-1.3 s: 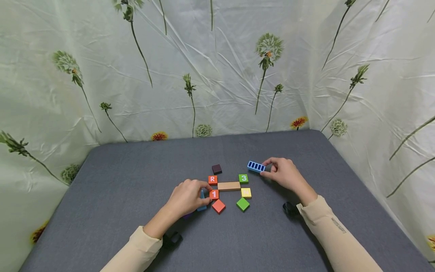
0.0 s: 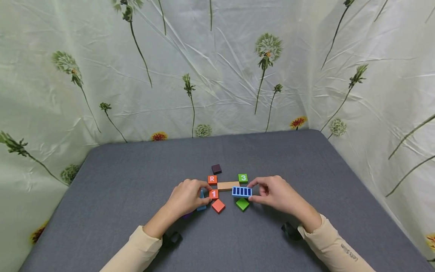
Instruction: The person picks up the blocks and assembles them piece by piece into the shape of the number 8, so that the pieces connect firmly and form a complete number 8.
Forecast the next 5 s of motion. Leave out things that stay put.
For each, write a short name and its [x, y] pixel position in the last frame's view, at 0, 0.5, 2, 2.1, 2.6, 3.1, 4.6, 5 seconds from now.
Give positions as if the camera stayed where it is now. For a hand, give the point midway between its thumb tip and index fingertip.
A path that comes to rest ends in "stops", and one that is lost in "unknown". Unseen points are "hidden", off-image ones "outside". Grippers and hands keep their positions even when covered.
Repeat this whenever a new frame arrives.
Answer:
blue block with dark stripes: [242, 192] [236, 203] [232, 216] stops
right hand: [248, 197] [242, 207] [237, 218] stops

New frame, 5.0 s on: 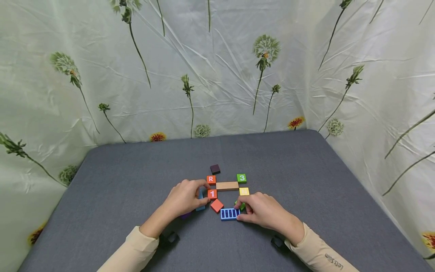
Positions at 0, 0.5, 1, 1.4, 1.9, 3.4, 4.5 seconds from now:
left hand: [207, 197] [197, 197] [188, 203] [185, 208] [185, 194] [213, 167] [212, 170]

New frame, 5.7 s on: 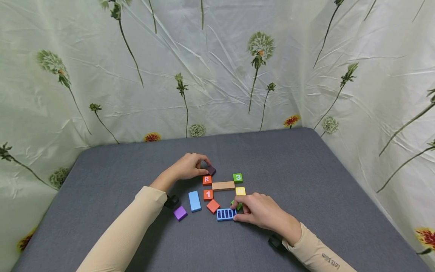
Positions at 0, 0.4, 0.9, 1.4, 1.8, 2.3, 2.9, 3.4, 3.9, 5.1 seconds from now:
right hand: [231, 217] [231, 217] [231, 217] [231, 217] [231, 216] [227, 216] [194, 218] [181, 215] [180, 216] [184, 221]

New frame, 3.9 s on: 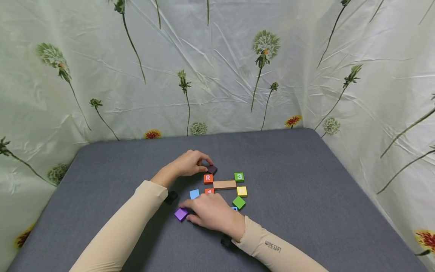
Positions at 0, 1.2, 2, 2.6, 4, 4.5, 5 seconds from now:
purple square block: [181, 214] [184, 220] [192, 211] [207, 193] [235, 165] stops
right hand: [181, 215] [185, 220] [193, 211] [209, 194] [236, 165] stops

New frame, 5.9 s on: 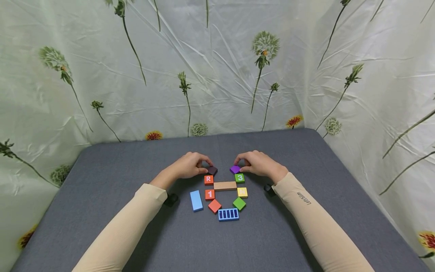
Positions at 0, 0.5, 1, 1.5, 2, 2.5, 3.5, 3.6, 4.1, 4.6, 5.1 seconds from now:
left hand: [208, 169] [208, 170] [208, 170] [208, 170] [208, 169] [208, 169] [208, 169] [207, 169] [201, 175] [192, 193] [191, 198]

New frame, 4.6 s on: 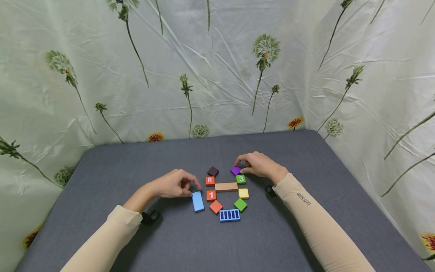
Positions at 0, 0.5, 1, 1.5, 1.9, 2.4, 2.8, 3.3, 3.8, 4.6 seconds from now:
light blue rectangular block: [198, 202] [198, 202] [197, 203] [193, 202] [191, 197] [191, 195] [191, 193] [191, 181] [206, 166] [221, 161]
left hand: [194, 194] [193, 199] [192, 199] [186, 200] [182, 197] [182, 195] [182, 194] [182, 182] [199, 168] [215, 163]

